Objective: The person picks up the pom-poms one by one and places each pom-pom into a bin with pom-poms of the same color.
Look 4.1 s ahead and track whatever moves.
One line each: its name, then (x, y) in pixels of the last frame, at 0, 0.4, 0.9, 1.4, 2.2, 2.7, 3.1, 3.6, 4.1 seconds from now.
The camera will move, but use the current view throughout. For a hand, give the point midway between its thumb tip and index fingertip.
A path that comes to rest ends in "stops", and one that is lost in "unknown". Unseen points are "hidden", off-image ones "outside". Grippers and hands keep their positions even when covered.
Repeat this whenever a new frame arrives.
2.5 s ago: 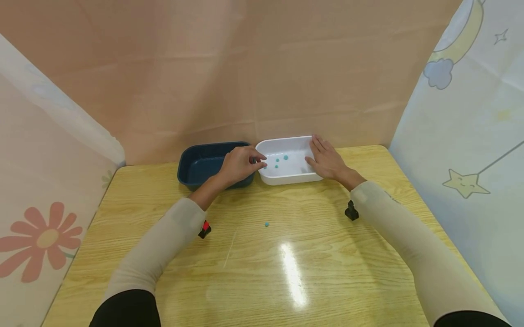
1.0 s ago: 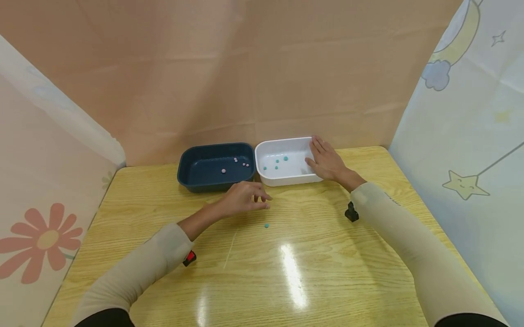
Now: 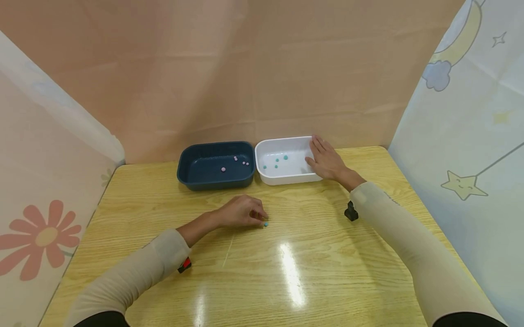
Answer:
small teal pom-pom: (265, 224) (266, 223) (267, 224) (267, 223) (265, 202) (265, 186) (266, 172) (265, 159) hidden
left hand: (270, 225) (271, 226) (271, 228) (271, 226) (269, 206) (268, 189) (270, 174) (269, 161) unknown

